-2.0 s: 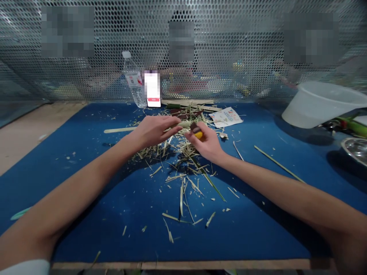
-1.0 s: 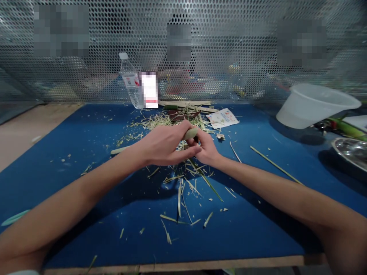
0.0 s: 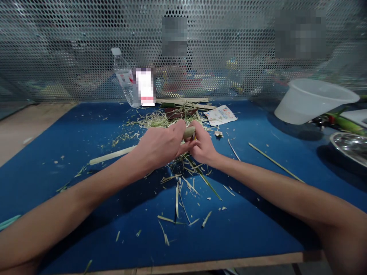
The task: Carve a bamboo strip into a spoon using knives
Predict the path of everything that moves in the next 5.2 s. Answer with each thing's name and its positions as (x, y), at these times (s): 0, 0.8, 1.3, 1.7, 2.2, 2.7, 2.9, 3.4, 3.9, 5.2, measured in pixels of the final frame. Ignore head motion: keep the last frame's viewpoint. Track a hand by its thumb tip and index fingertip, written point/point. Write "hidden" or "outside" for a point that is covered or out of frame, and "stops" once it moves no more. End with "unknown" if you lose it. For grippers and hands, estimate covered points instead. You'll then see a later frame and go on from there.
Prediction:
carved bamboo spoon: (142, 147) (147, 149) (148, 148) (148, 148) (149, 147) (149, 147) (149, 146) (149, 147) (149, 145) (150, 140)

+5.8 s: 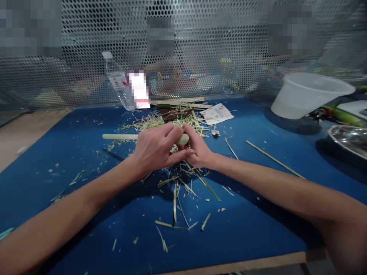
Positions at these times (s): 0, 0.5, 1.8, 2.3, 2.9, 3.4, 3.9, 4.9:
carved bamboo spoon: (144, 137) (143, 136) (141, 134) (140, 133) (143, 132) (141, 129) (141, 129) (141, 126)
left hand: (191, 151)/(177, 139) (194, 155)/(175, 141) (194, 156)/(174, 140) (192, 156)/(173, 141) (192, 158)/(174, 140) (190, 161)/(175, 142) (191, 161)/(174, 142) (190, 166)/(176, 142)
right hand: (187, 154)/(181, 143) (188, 155)/(181, 144) (186, 155)/(181, 146) (186, 155)/(182, 145) (184, 156)/(180, 146) (177, 152)/(179, 149) stops

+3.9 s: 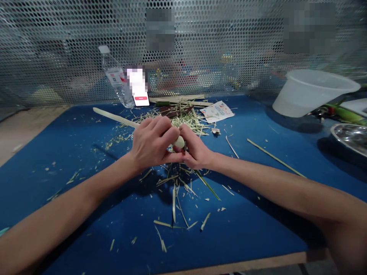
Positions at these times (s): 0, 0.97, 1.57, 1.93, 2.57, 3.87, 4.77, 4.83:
carved bamboo spoon: (139, 127) (139, 123) (137, 119) (135, 117) (136, 118) (135, 117) (138, 118) (139, 119)
right hand: (178, 153)/(181, 147) (177, 153)/(180, 148) (177, 156)/(178, 151) (181, 157)/(180, 149) (183, 159)/(175, 148) (183, 151)/(182, 146) (183, 153)/(182, 147) (183, 154)/(182, 147)

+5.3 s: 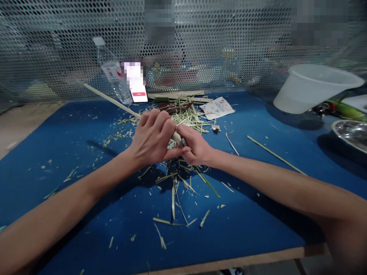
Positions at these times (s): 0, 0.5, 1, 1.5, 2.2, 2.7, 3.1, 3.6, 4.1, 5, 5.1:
carved bamboo spoon: (135, 115) (138, 115) (139, 116) (140, 117) (140, 117) (141, 117) (140, 117) (149, 135) (148, 136) (144, 143) (144, 144)
yellow and black utility knife: (183, 142) (184, 143) (184, 143) (184, 141) (185, 143) (184, 143) (190, 128) stops
left hand: (190, 153)/(172, 133) (186, 151)/(174, 132) (185, 151)/(174, 133) (185, 148)/(174, 136) (185, 153)/(174, 135) (185, 150)/(174, 138) (185, 149)/(178, 133) (181, 138)/(181, 131) (185, 123)/(184, 128) (189, 122)/(185, 122) (189, 122)/(184, 123)
right hand: (183, 151)/(182, 145) (184, 154)/(178, 145) (183, 154)/(176, 146) (182, 149)/(181, 145) (185, 156)/(172, 143) (183, 152)/(177, 145) (181, 128)/(185, 134) (183, 124)/(186, 130) (180, 125)/(185, 131) (181, 125)/(182, 131) (181, 125)/(183, 130)

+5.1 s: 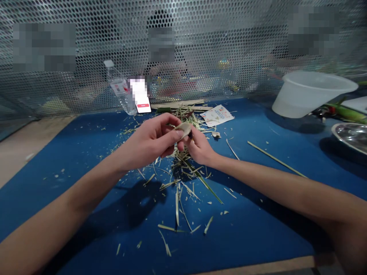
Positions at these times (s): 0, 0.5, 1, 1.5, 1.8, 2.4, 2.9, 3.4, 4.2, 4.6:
carved bamboo spoon: (150, 154) (143, 154) (154, 155) (153, 150) (151, 150) (161, 155) (162, 154) (162, 126) (162, 120) (162, 117)
yellow and black utility knife: (190, 134) (192, 133) (191, 135) (190, 135) (189, 136) (189, 137) (189, 142) (186, 160) (185, 156) (186, 156)
left hand: (189, 133)/(185, 133) (168, 127)/(178, 114) (170, 123)/(177, 113) (178, 121)/(181, 130) (178, 121)/(172, 134) (167, 122)/(174, 121) (169, 120)/(175, 120) (154, 102)/(158, 100) (139, 109)/(126, 122) (150, 115)/(137, 126)
right hand: (183, 135)/(184, 139) (182, 131)/(185, 137) (181, 133)/(184, 139) (181, 134)/(183, 140) (181, 134)/(183, 140) (180, 135)/(184, 141) (180, 140)/(185, 145) (170, 159)/(179, 160) (172, 153)/(177, 158) (172, 152)/(179, 158)

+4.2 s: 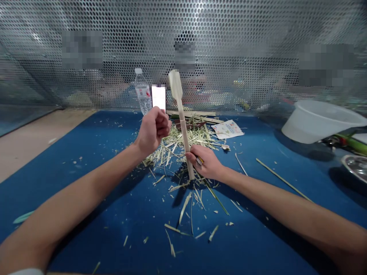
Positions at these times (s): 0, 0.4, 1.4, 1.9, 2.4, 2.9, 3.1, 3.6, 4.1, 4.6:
carved bamboo spoon: (183, 125) (184, 123) (182, 107) (183, 106) (186, 106) (181, 109) (181, 107) (179, 108) (178, 110) (171, 110)
yellow and black utility knife: (199, 161) (200, 161) (212, 146) (207, 150) (210, 146) (212, 143) (215, 143) (202, 147) (197, 151) (206, 147)
left hand: (167, 113)/(154, 123) (175, 120)/(162, 127) (189, 125)/(190, 123) (189, 127)/(189, 122) (191, 131)/(191, 126) (189, 131)/(188, 126) (187, 128)/(187, 123) (183, 124)/(186, 125) (184, 129)/(185, 128) (179, 120)/(180, 123)
right hand: (187, 156)/(191, 161) (187, 156)/(193, 162) (198, 140)/(195, 148) (193, 143)/(192, 148) (195, 139)/(194, 146) (196, 136)/(195, 143) (200, 135)/(200, 141) (191, 144)/(191, 145) (187, 147)/(187, 151) (192, 141)/(194, 152)

